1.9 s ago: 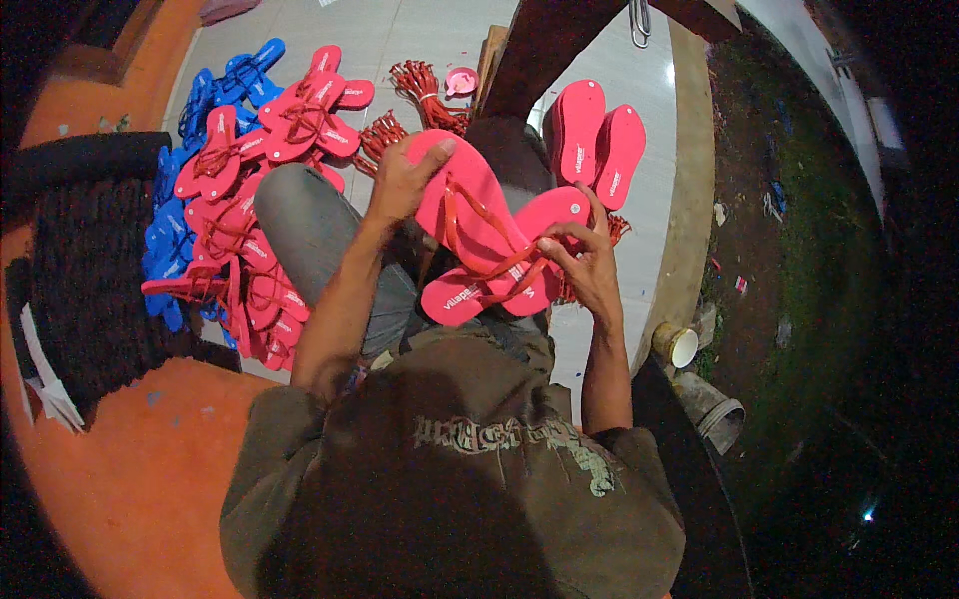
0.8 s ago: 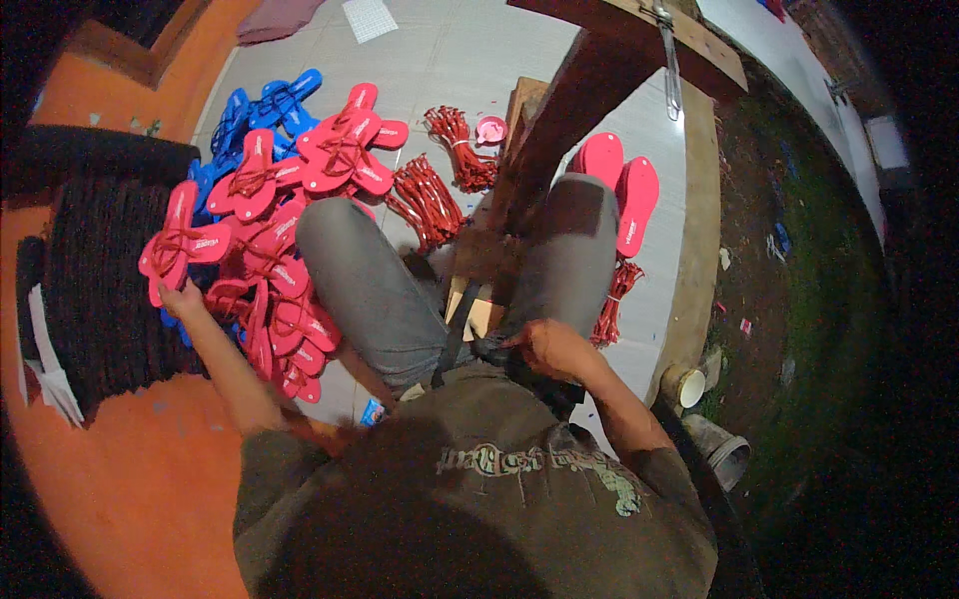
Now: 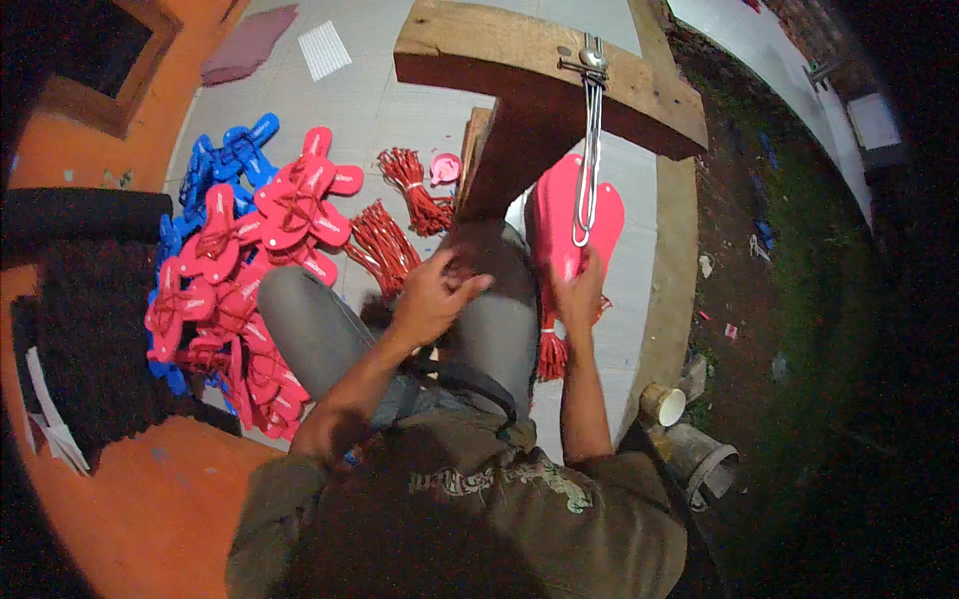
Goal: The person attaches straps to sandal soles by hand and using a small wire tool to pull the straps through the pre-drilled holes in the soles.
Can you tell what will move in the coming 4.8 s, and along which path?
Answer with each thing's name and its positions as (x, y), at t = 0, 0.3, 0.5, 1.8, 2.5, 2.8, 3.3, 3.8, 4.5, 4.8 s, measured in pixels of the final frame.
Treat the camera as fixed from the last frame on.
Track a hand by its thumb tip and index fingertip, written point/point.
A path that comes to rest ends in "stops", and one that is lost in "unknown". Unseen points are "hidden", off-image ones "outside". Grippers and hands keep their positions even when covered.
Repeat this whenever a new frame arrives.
pink sandal sole: (566, 217) (517, 295) (522, 286) (532, 104) stops
pink sandal sole: (607, 225) (607, 225) (607, 225) (611, 234) (574, 316) (587, 277) (588, 143) stops
left hand: (473, 273)/(455, 253) (503, 293)/(499, 266) (509, 304)/(511, 271) (484, 261)/(470, 251) (541, 305)/(553, 279) (553, 302)/(578, 274) (416, 107)/(365, 110) (405, 250)/(398, 254) (417, 263)/(410, 266) (415, 265)/(412, 244)
right hand: (541, 266)/(585, 246) (546, 291)/(564, 256) (548, 310)/(558, 270) (588, 263)/(624, 258) (574, 324)/(583, 284) (631, 314)/(620, 295) (623, 193)/(696, 194) (532, 293)/(531, 284) (447, 251)/(457, 229) (425, 261)/(427, 240)

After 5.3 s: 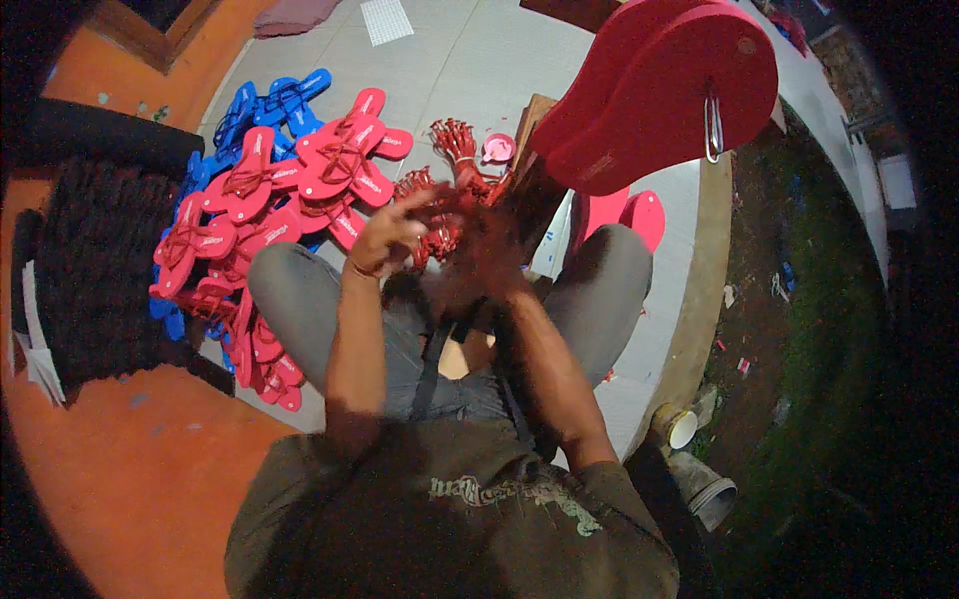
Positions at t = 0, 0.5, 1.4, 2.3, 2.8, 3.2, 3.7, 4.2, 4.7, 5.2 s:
red sandal strap: hidden hidden hidden (515, 257) (548, 277) (477, 371) (525, 320) (567, 273) (555, 329) (561, 313)
left hand: (419, 205)/(434, 181) (455, 234)/(450, 225) (383, 169)/(391, 168) (499, 262)/(507, 237) (508, 278)/(517, 257) (440, 353)/(449, 346) (560, 277)/(552, 266) (552, 348)/(539, 331) (539, 289)/(544, 313) (551, 285)/(560, 305)
right hand: (463, 219)/(463, 204) (440, 244)/(436, 224) (432, 349)/(426, 326) (497, 287)/(508, 266) (523, 284)/(533, 258) (552, 388)/(553, 390) (650, 292)/(633, 311) (588, 296)/(583, 278) (599, 308)/(576, 301) (601, 291)/(583, 286)

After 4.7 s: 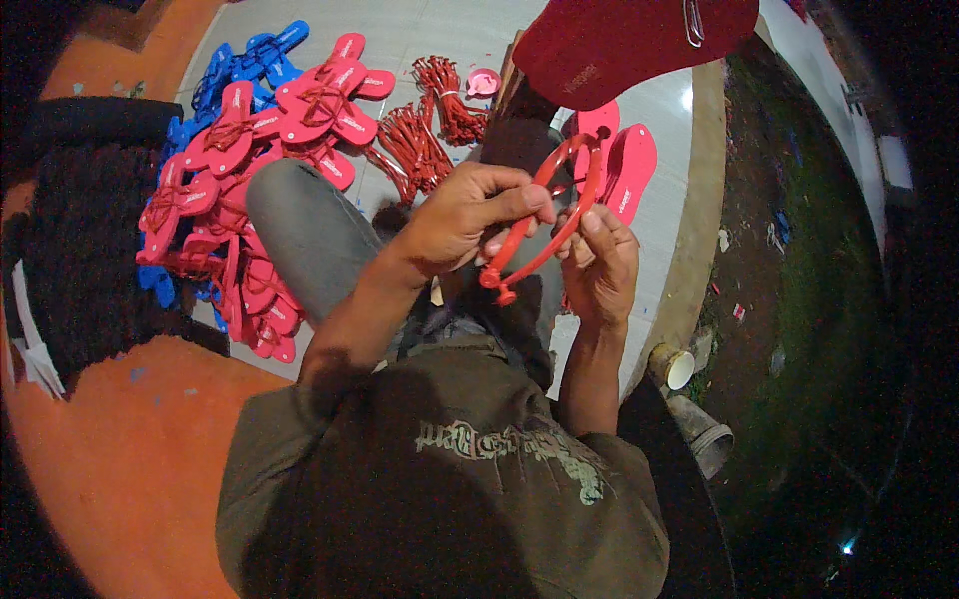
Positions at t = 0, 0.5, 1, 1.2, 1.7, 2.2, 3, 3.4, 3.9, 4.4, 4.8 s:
pink sandal sole: (637, 42) (637, 42) (637, 42) (637, 42) (637, 42) (637, 42) (637, 42) (629, 32) (641, 54) (553, 246) (524, 159)
red sandal strap: (554, 237) (559, 223) (518, 211) (535, 218) (669, 150) (670, 104) (720, 175) (747, 64) (720, 106) (646, 185) (584, 244)
red sandal strap: (532, 195) (546, 206) (439, 151) (460, 185) (541, 281) (539, 280) (532, 274) stops
left hand: (536, 189)/(542, 216) (548, 189)/(558, 212) (445, 206)/(435, 212) (461, 226)/(448, 222) (510, 295)/(508, 259) (518, 282)/(519, 235) (503, 257)/(496, 216) (498, 235)/(486, 202) outside (664, 82)/(632, 34) (452, 165)/(435, 126)
right hand: (599, 213)/(575, 207) (600, 198)/(581, 194) (569, 182)/(573, 196) (604, 205)/(594, 207) (696, 124)/(692, 107) (703, 82)/(689, 73) (677, 54)/(665, 67) (715, 10)/(735, 7) (722, 22)/(703, 5) (622, 168)/(631, 134) (673, 144)/(685, 124)

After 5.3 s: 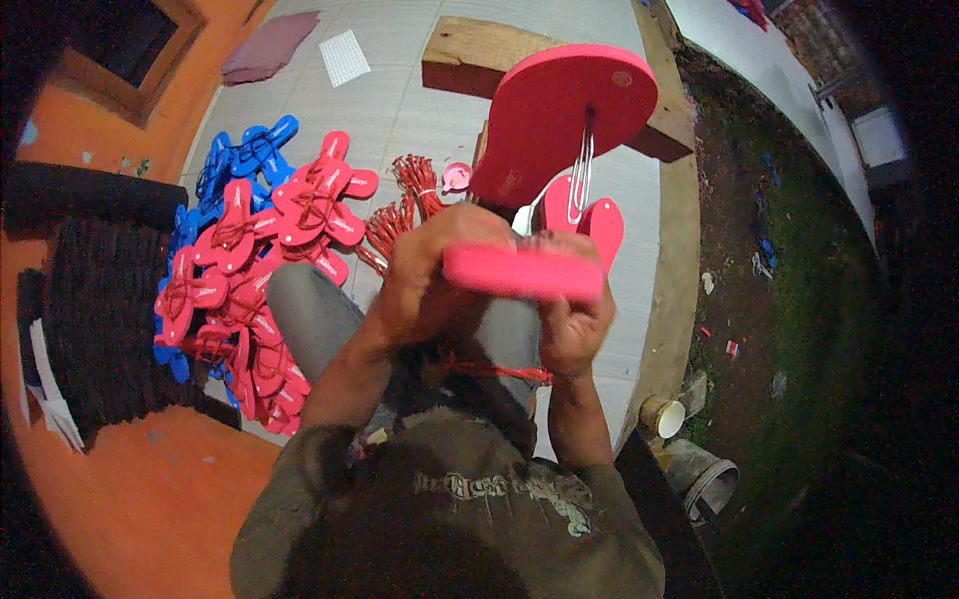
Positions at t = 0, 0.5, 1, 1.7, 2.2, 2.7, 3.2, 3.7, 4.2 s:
pink sandal sole: (521, 274) (542, 286) (563, 126) (563, 141) (563, 141) (586, 124) (588, 119) stops
red sandal strap: (511, 335) (505, 310) (499, 287) (504, 260) (499, 226) (520, 235) (549, 246) (556, 230) (556, 250)
left hand: (508, 284)/(504, 245) (543, 271)/(557, 238) (519, 150)/(467, 147) (454, 299)/(454, 293) (386, 134)/(395, 143) (554, 106)/(532, 81) (626, 118)/(570, 68) (636, 114)/(582, 71) (628, 102)/(574, 70)
right hand: (535, 283)/(549, 248) (577, 276)/(591, 248) (573, 196)/(572, 202) (563, 346)/(569, 318) (647, 267)/(636, 260) (581, 192)/(579, 187) (595, 243)/(591, 216) (596, 227)/(566, 219) (599, 201)/(576, 232)

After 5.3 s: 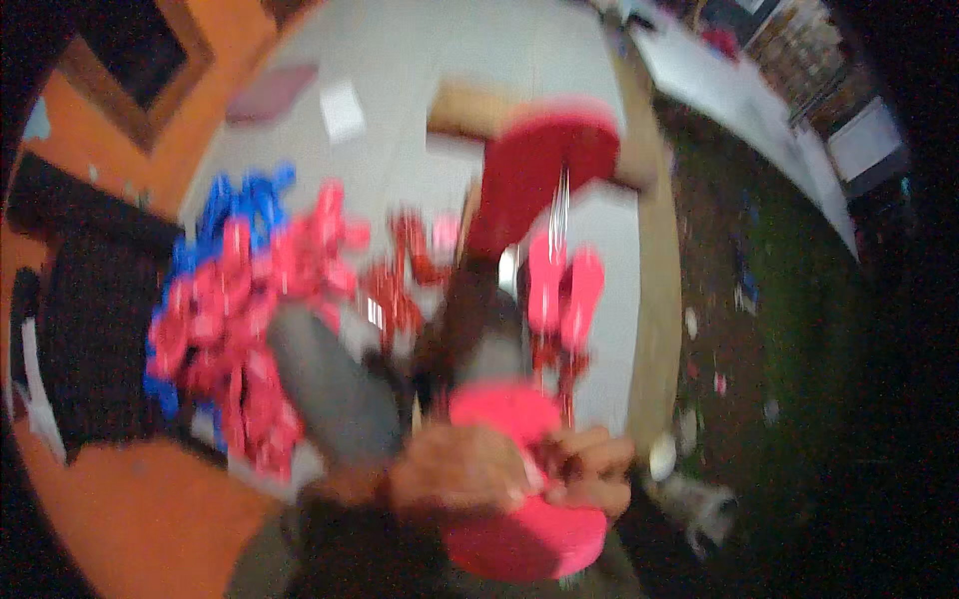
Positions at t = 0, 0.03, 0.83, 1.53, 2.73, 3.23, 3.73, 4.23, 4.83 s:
pink sandal sole: (517, 479) (544, 475) (585, 329) (585, 223) (596, 226) (587, 335) (550, 339) (553, 366) (506, 366)
red sandal strap: hidden hidden hidden (491, 284) hidden hidden (507, 328) (505, 360) (502, 391)
left hand: (496, 98)/(496, 88) (525, 171)/(518, 149) (555, 307)/(557, 278) (466, 269)/(470, 270) (563, 217)/(558, 220) (546, 275)/(543, 244) (522, 325)/(503, 294) (515, 389)/(502, 380) (444, 379)/(441, 354)
right hand: (590, 341)/(579, 311) (589, 332)/(581, 304) (592, 322)/(609, 302) (594, 212)/(614, 195) (606, 219)/(612, 199) (582, 304)/(596, 284) (559, 363)/(560, 323) (547, 393)/(552, 360) (568, 334)/(581, 310)

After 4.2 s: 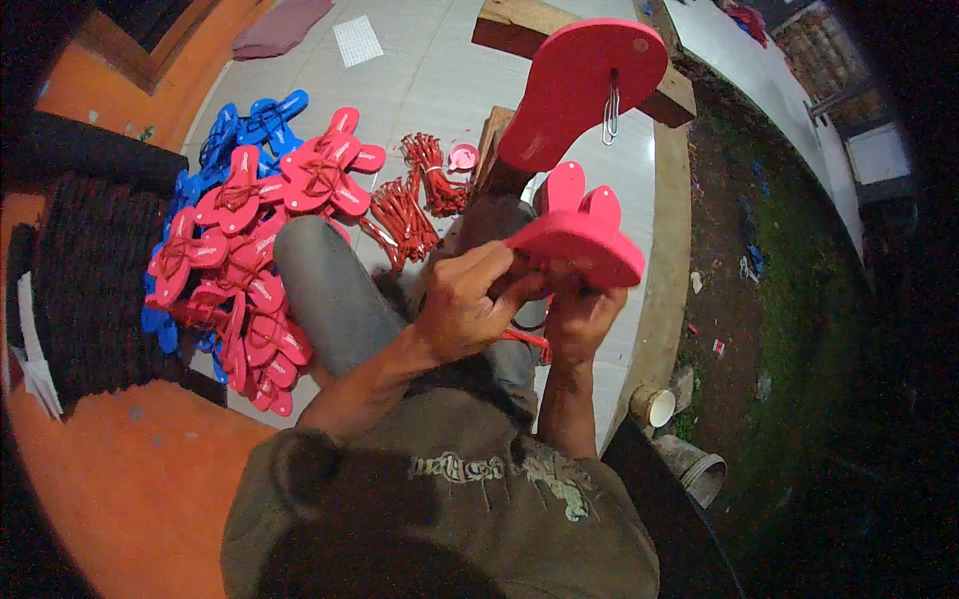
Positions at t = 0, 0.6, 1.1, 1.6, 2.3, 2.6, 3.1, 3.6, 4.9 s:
pink sandal sole: (577, 90) (577, 90) (577, 90) (577, 90) (577, 90) (577, 90) (577, 76) (579, 70) (545, 273)
pink sandal sole: (574, 252) (519, 254) (484, 255) (360, 373) (422, 352) stops
red sandal strap: (525, 239) (519, 277) (488, 283) (357, 386) (422, 362) (422, 362) (422, 362) (422, 362) hidden
red sandal strap: (521, 338) (521, 338) (521, 338) (493, 327) (492, 303) (490, 263) (546, 126) (546, 97) (560, 264)
left hand: (533, 275)/(518, 265) (451, 268)/(446, 243) (431, 255)/(430, 239) (312, 364)/(309, 349) (507, 272)/(514, 272) (517, 222)/(523, 239) (586, 148)/(580, 137) (597, 138)/(570, 129) (558, 283)/(523, 229)
right hand: (567, 281)/(570, 247) (585, 223)/(596, 201) (586, 233)/(593, 230) (528, 352)/(537, 333) (510, 308)/(505, 298) (509, 294)/(522, 269) (628, 44)/(623, 39) (623, 45)/(620, 41) (572, 281)/(581, 239)

